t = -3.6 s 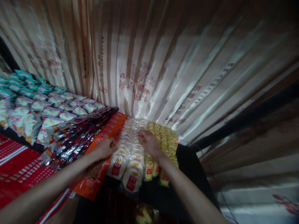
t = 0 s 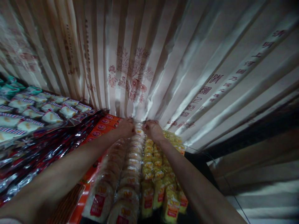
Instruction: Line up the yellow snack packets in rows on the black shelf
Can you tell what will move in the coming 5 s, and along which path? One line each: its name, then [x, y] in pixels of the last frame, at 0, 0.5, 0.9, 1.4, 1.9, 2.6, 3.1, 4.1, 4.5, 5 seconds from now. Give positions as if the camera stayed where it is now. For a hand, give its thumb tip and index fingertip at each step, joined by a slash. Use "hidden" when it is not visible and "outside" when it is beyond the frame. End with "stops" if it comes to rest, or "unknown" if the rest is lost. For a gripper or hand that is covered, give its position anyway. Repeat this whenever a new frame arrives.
row of white rice cracker packets: [132, 165] [132, 166] [131, 165] [132, 167] [131, 169] [131, 170] [131, 172] [130, 173] [130, 175] [130, 175]
left hand: [135, 133]/[133, 132] [134, 128]/[134, 128] [134, 137]/[133, 137] [134, 132]/[134, 134] [133, 145]/[133, 143] [133, 148]/[133, 147] [130, 141]/[133, 141] [130, 146]/[133, 146] [130, 160]/[132, 152] [130, 154]/[133, 154]
right hand: [145, 127]/[144, 129] [143, 132]/[142, 133] [143, 131]/[142, 133] [142, 137]/[142, 138] [143, 137]/[142, 138] [141, 140]/[140, 141] [138, 145]/[139, 146] [139, 152]/[139, 153] [142, 151]/[140, 154] [139, 155]/[139, 157]

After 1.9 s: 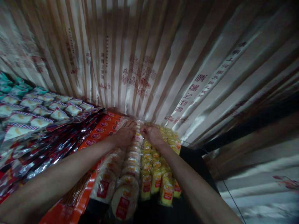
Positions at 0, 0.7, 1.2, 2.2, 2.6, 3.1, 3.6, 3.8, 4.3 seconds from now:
left hand: [134, 139]/[134, 137] [134, 141]/[134, 140] [131, 135]/[133, 136] [131, 140]/[134, 140] [131, 152]/[133, 145] [131, 146]/[133, 146] [128, 156]/[128, 156] [128, 162]/[127, 160] [128, 156]/[130, 152]
right hand: [143, 132]/[142, 133] [141, 134]/[140, 135] [139, 139]/[139, 140] [139, 145]/[139, 145] [142, 144]/[140, 146] [139, 147]/[139, 148] [140, 150]/[140, 152] [140, 149]/[140, 151] [138, 152]/[137, 151]

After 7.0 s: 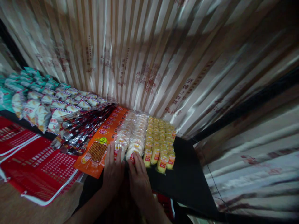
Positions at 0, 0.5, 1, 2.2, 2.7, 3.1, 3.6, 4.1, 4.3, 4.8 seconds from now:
yellow snack packet with red label: hidden hidden hidden hidden hidden [139, 206] [172, 210] [182, 193] [192, 178] [190, 145]
left hand: [122, 161]/[121, 150] [122, 161]/[124, 150] [132, 207]/[140, 202] unknown
right hand: [132, 170]/[128, 159] [133, 176]/[128, 162] [144, 213]/[135, 202] unknown

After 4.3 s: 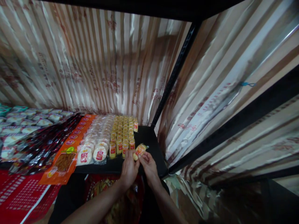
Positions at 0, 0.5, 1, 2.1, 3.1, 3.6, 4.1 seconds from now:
yellow snack packet with red label: [140, 151] [147, 129] [141, 124] [139, 123] stops
left hand: [137, 159]/[137, 153] [145, 134]/[144, 132] [142, 130]/[139, 128] [147, 143]/[145, 136] [105, 192]/[110, 189] [105, 196]/[109, 186] [118, 194]/[123, 186]
right hand: [139, 155]/[141, 152] [148, 131]/[148, 128] [143, 125]/[143, 122] [145, 133]/[146, 130] [107, 191]/[105, 189] [112, 190]/[108, 185] [121, 188]/[118, 175]

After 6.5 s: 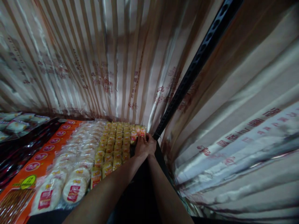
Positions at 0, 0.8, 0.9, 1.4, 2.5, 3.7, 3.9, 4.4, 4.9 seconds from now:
yellow snack packet with red label: hidden hidden hidden hidden hidden outside outside [151, 189] [155, 142]

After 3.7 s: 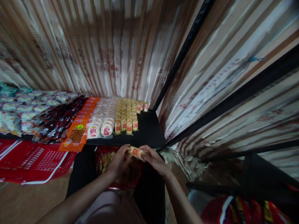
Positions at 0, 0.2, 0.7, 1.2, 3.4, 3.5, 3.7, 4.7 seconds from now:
yellow snack packet with red label: [137, 152] [139, 147] [151, 130] [155, 112] [151, 107] stops
left hand: [129, 155]/[131, 152] [133, 151]/[132, 150] [145, 137]/[147, 134] [153, 116]/[151, 114] unknown
right hand: [142, 155]/[138, 150] [146, 145]/[143, 139] [150, 131]/[151, 129] [156, 113]/[158, 110] unknown

